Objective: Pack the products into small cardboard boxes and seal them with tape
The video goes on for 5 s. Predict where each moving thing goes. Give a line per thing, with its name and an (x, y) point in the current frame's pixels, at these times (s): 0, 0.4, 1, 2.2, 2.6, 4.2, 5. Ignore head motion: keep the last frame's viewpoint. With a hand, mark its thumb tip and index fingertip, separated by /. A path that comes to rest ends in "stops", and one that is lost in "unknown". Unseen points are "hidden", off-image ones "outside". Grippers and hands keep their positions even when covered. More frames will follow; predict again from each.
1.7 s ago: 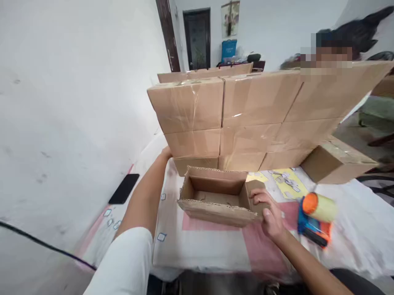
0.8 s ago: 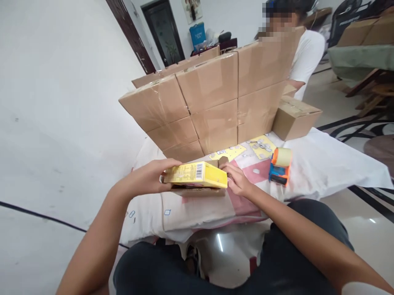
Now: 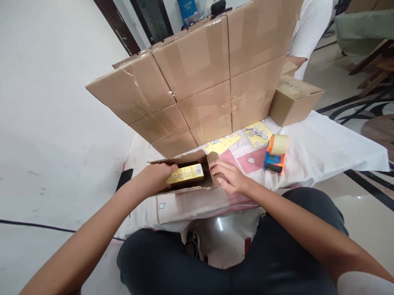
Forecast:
narrow brown cardboard box: (188, 176) (185, 170) (185, 170) (183, 167) (187, 169) (192, 173) (192, 173)
yellow product carton: (185, 174) (185, 177) (186, 174) (181, 164) hidden hidden hidden
orange and blue tape dispenser: (276, 154) (276, 154) (276, 154) (276, 154) (276, 154) (248, 178) (258, 182)
left hand: (166, 181)/(175, 173) (166, 177)/(175, 176) (169, 178)/(176, 174) (164, 178)/(150, 155) (197, 180)/(191, 159) (246, 195)/(246, 205) (258, 213)/(251, 217)
right hand: (217, 178)/(214, 178) (217, 171)/(213, 171) (216, 168)/(212, 169) (203, 160)/(202, 141) (233, 142)/(235, 128) (259, 183)/(248, 188) (285, 163)/(265, 167)

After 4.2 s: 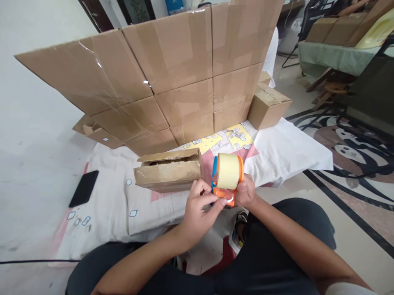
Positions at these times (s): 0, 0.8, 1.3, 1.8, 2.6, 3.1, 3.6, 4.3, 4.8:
narrow brown cardboard box: (169, 171) (169, 171) (169, 171) (169, 171) (169, 171) (169, 171) (169, 171) (177, 174) (173, 179)
orange and blue tape dispenser: (227, 179) (241, 186) (274, 189) (262, 196) (259, 218) (249, 173) (218, 189) stops
strip of clear tape: hidden hidden hidden hidden hidden hidden (197, 200) (160, 194) (133, 176)
left hand: (224, 197)/(225, 206) (236, 214)/(229, 219) (243, 223)/(222, 234) (243, 231)/(228, 238) (231, 218)/(223, 220) (222, 208)/(217, 211) (190, 209)/(192, 208) (176, 185)/(172, 167) (177, 184)/(173, 171)
right hand: (237, 184)/(227, 189) (262, 164)/(243, 168) (289, 185)/(267, 180) (288, 175)/(265, 171) (285, 187)/(259, 183) (252, 156)/(245, 159) (204, 198)/(204, 188) (164, 206)/(179, 183) (130, 182)/(130, 164)

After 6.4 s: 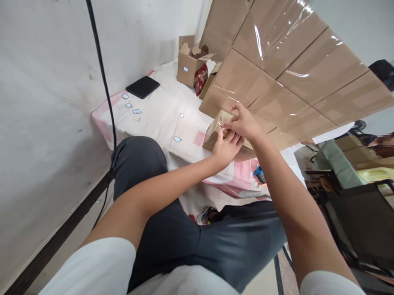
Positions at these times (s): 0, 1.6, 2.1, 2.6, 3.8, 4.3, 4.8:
narrow brown cardboard box: (227, 138) (229, 139) (229, 142) (236, 140) (228, 134) (232, 136) (233, 135)
left hand: (236, 143)/(244, 137) (237, 143)/(245, 137) (236, 144)/(244, 134) (237, 147)/(241, 131) (216, 151)/(231, 136) (221, 148)/(234, 135) (223, 148)/(233, 133)

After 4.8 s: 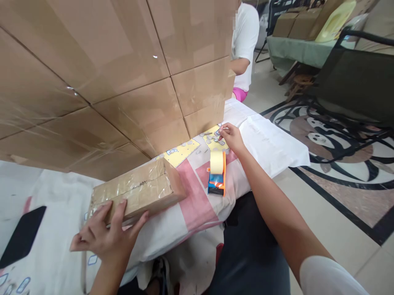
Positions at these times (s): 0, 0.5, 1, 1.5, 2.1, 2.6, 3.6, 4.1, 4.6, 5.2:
narrow brown cardboard box: (135, 193) (137, 191) (136, 191) (137, 192) (134, 195) (134, 199) (138, 198) (138, 203) (132, 205) (276, 104)
small blue-edged white label: (219, 133) (222, 130) (218, 134) (205, 144) (173, 191) (173, 198) hidden hidden hidden hidden
left hand: (145, 210)/(124, 200) (147, 209)/(124, 200) (146, 210)/(124, 200) (140, 212)/(122, 203) (135, 215)/(113, 207) (133, 217)/(115, 208) unknown
right hand: (217, 130)/(220, 131) (220, 128)/(223, 130) (219, 130)/(218, 131) (205, 143)/(209, 143) (169, 194)/(173, 181) (171, 200)/(167, 179) (167, 221)/(173, 196) (164, 228)/(160, 205) (158, 229)/(163, 199) (285, 137)/(294, 126)

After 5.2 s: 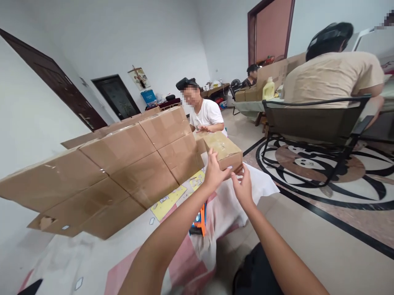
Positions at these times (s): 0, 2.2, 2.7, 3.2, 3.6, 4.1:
brown cardboard box with torn flaps: (54, 224) (54, 224) (49, 224) outside (100, 272) (99, 271)
right hand: (231, 173)/(238, 164) (61, 248)/(56, 244) (26, 227)/(39, 221) (50, 246)/(41, 255) (151, 219)/(146, 218) (129, 261)/(125, 266)

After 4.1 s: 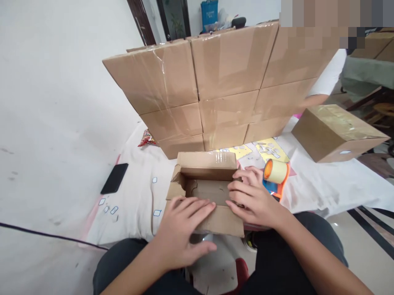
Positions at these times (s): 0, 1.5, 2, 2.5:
brown cardboard box with torn flaps: (206, 194) hidden (208, 186) (226, 194)

